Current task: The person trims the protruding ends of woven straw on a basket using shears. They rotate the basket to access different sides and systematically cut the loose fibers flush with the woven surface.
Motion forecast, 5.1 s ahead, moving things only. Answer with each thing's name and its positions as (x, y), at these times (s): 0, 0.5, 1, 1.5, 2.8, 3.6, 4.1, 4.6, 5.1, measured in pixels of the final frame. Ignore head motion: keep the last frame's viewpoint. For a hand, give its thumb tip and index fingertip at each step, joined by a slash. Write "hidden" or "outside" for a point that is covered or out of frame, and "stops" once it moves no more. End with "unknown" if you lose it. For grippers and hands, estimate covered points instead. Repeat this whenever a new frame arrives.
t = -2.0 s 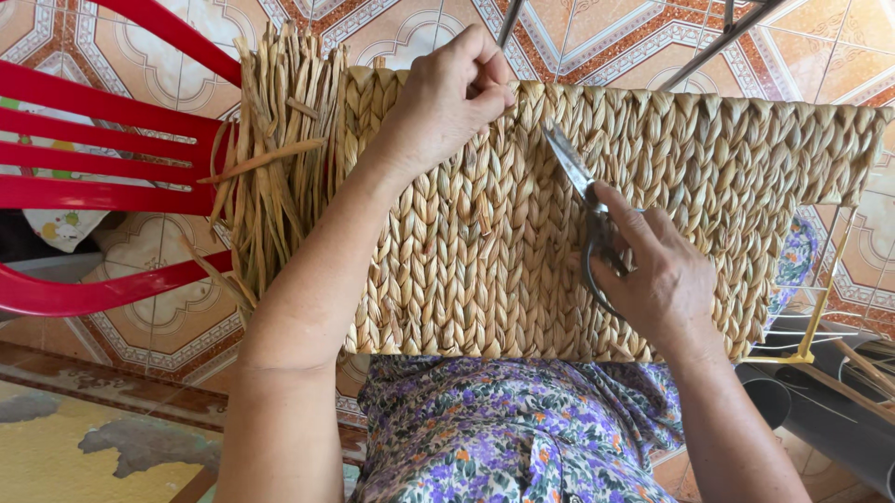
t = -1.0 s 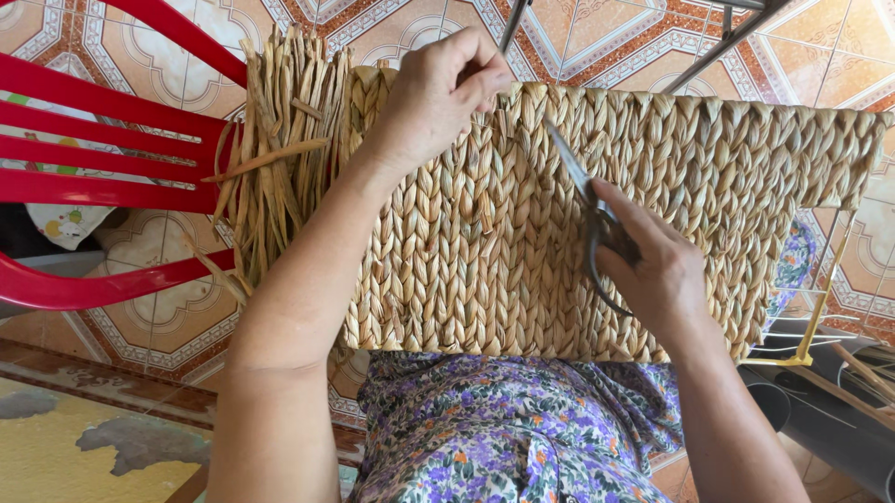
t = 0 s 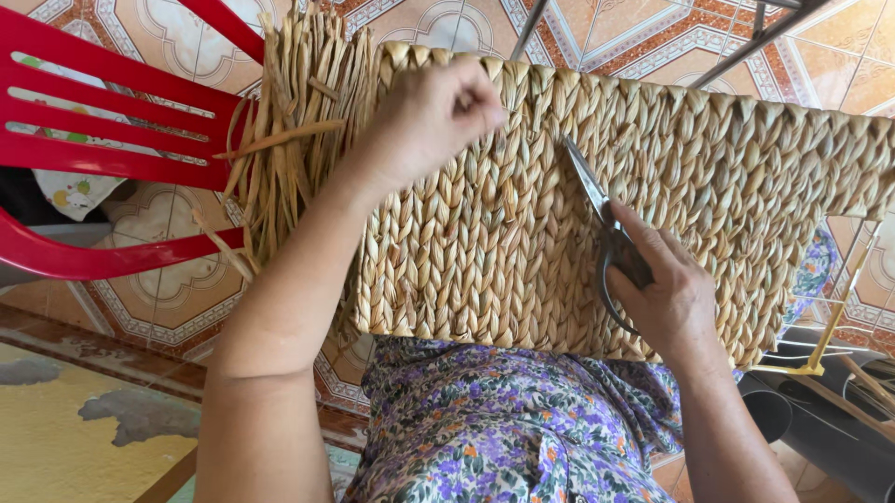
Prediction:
metal shears with dark handles: (610, 219) (609, 219) (561, 213) (625, 235) (613, 265) (641, 257) (645, 239) (613, 223) (609, 228)
left hand: (501, 108)/(487, 110) (508, 140)/(489, 145) (509, 142)/(494, 147) (509, 194)/(506, 173) (527, 242)/(513, 214) (512, 153)/(503, 144) (456, 93)/(464, 60) (403, 96)/(363, 59) (476, 140)/(469, 115)
right hand: (611, 274)/(619, 207) (613, 273)/(621, 208) (577, 274)/(570, 210) (632, 288)/(634, 225) (632, 318)/(630, 258) (642, 303)/(650, 245) (635, 278)/(654, 221) (619, 278)/(624, 212) (620, 279)/(622, 218)

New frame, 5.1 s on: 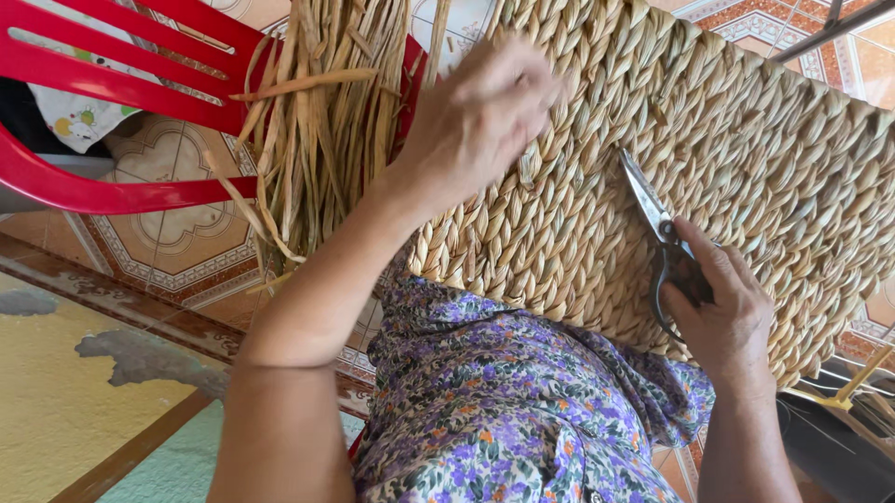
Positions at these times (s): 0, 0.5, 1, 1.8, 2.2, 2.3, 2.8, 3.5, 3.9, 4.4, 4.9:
metal shears with dark handles: (666, 232) (621, 257) (573, 257) (554, 246) (582, 255) (624, 242) (619, 226) (606, 246) (643, 248) (561, 243) (556, 243)
left hand: (544, 117)/(547, 87) (487, 177)/(472, 168) (509, 212)/(491, 207) (485, 203)/(478, 198) (464, 168)/(464, 165) (489, 178)/(487, 161) (544, 173)/(530, 172) (518, 132)/(510, 135) (472, 161)/(461, 159) (469, 219)/(451, 210) (463, 217)/(456, 211)
right hand: (666, 287)/(684, 223) (634, 310)/(636, 242) (593, 310)/(588, 249) (572, 304)/(564, 239) (598, 291)/(602, 243) (629, 294)/(639, 238) (634, 276)/(634, 218) (629, 286)/(626, 238) (650, 289)/(663, 240) (585, 290)/(573, 235) (575, 291)/(561, 234)

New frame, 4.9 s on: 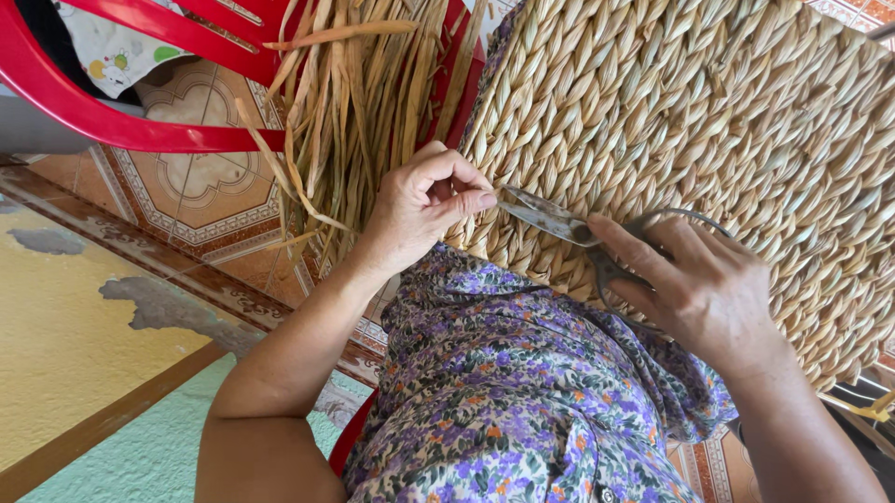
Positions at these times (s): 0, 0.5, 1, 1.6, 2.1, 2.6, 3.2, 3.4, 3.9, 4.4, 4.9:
woven straw basket panel: (678, 165) (678, 165) (678, 165) (678, 165) (678, 165) (678, 165) (678, 165) (678, 165) (678, 165) (678, 165) (721, 194)
metal shears with dark handles: (587, 233) (643, 234) (596, 240) (678, 277) (677, 306) (669, 326) (626, 296) (630, 303) (621, 302) (622, 317) outside
left hand: (492, 202)/(485, 195) (503, 228)/(513, 213) (518, 216)/(518, 206) (496, 203)/(483, 188) (548, 278)/(540, 260) (533, 266)/(520, 259) (529, 280)/(517, 280) (533, 271)/(515, 270) (533, 254)/(519, 254) (500, 208)/(493, 209) outside
right hand: (604, 285)/(594, 225) (657, 291)/(653, 228) (618, 293)/(607, 232) (690, 330)/(693, 266) (694, 358)/(693, 295) (684, 376)/(686, 312) (642, 326)/(635, 276) (641, 335)/(638, 278) (633, 344)/(626, 273) (644, 349)/(652, 291) outside

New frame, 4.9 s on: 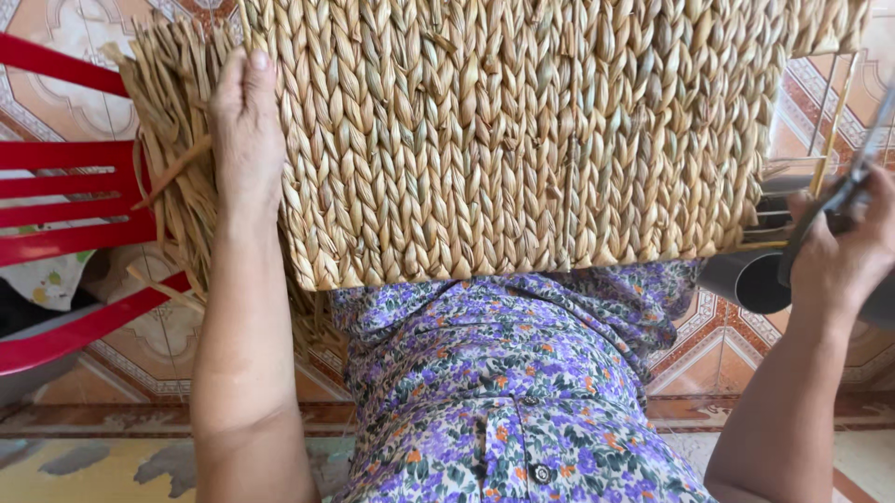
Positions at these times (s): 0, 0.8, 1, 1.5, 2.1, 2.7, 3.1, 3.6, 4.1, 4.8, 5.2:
woven straw basket panel: (524, 133) (485, 77) (504, 104) (517, 141) (474, 132) stops
metal shears with dark handles: (850, 189) (866, 151) (853, 118) (802, 186) (510, 223) (472, 203) (465, 197) (504, 221) (501, 185) (445, 165) (422, 118)
left hand: (260, 51)/(243, 40) (85, 56)/(108, 53) (212, 84)/(203, 60) (465, 232)/(444, 161) (402, 115)/(382, 117) (391, 119)/(370, 122) (394, 115)/(370, 119) (432, 166)/(402, 97) (393, 182)/(394, 159) (316, 52)/(296, 53) (302, 41)/(293, 38)
right hand: (797, 194)/(857, 168) (885, 109)/(872, 104) (838, 102)/(859, 75) (814, 158)/(803, 146) (520, 249)/(516, 184) (476, 229)/(471, 184) (476, 214)/(466, 179) (511, 252)/(503, 193) (510, 231)/(504, 158) (472, 229)/(444, 140) (458, 187)/(423, 104)

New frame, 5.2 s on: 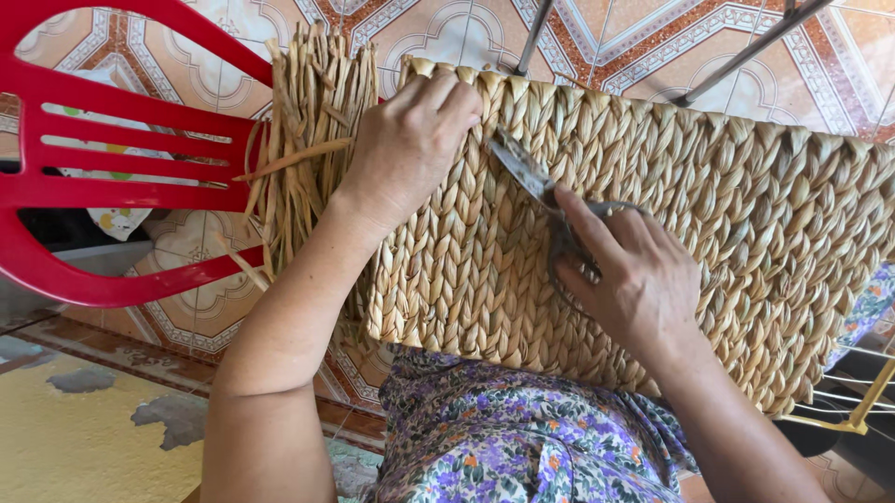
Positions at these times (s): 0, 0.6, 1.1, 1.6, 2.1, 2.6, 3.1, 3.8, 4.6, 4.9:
woven straw basket panel: (615, 238) (615, 238) (636, 248) (670, 238) (670, 238) (670, 238) (670, 238) (665, 224) (816, 288) outside
metal shears with dark handles: (555, 200) (525, 214) (700, 313) (852, 394) (731, 378) (727, 372) (720, 369) (775, 416) (787, 393) (784, 336)
left hand: (467, 103)/(462, 100) (451, 73)/(441, 79) (541, 114)/(498, 80) (658, 269)/(688, 188) (741, 271)/(756, 264) (771, 260)/(781, 263) (757, 308)/(791, 279) (676, 395)/(768, 365) (775, 342)/outside unknown
right hand: (565, 269)/(565, 192) (551, 278)/(548, 208) (704, 365)/(755, 315) (842, 408)/outside (761, 419)/(789, 370) (764, 416)/(775, 368) (750, 423)/(792, 372) (778, 432)/(820, 430) (774, 384)/(813, 377) (790, 360)/(818, 345)

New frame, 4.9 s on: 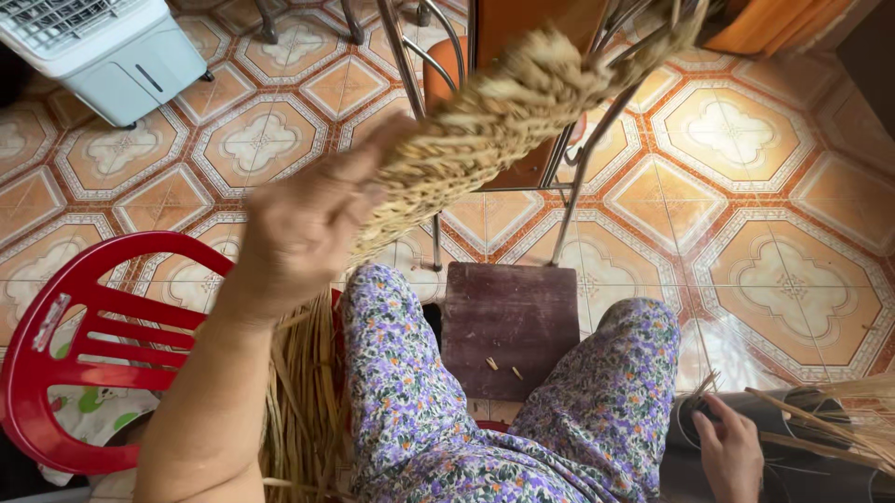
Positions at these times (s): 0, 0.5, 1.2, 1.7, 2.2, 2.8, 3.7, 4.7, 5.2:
woven straw basket panel: (468, 133) (522, 175) (524, 189) (516, 186) (519, 191) (517, 196) (525, 203) (523, 216) (523, 216)
metal shears with dark handles: (699, 401) (740, 450) (740, 450) (740, 450) (740, 450) (740, 450) (740, 450) (785, 454) (740, 456)
left hand: (374, 179)/(391, 138) (384, 179)/(379, 131) (424, 183)/(436, 177) (416, 188)/(435, 184) (422, 219)/(441, 222) (420, 214)/(442, 227) (445, 222)/(447, 215) (433, 197)/(425, 183) (462, 164)/(458, 157)
right hand: (695, 412)/(709, 393) (624, 278)/(636, 249) (610, 246)/(598, 237) (608, 240)/(591, 233) (607, 241)/(591, 231) (606, 250)/(591, 240) (603, 259)/(596, 249) (776, 475)/(796, 474) (729, 470)/(766, 466)

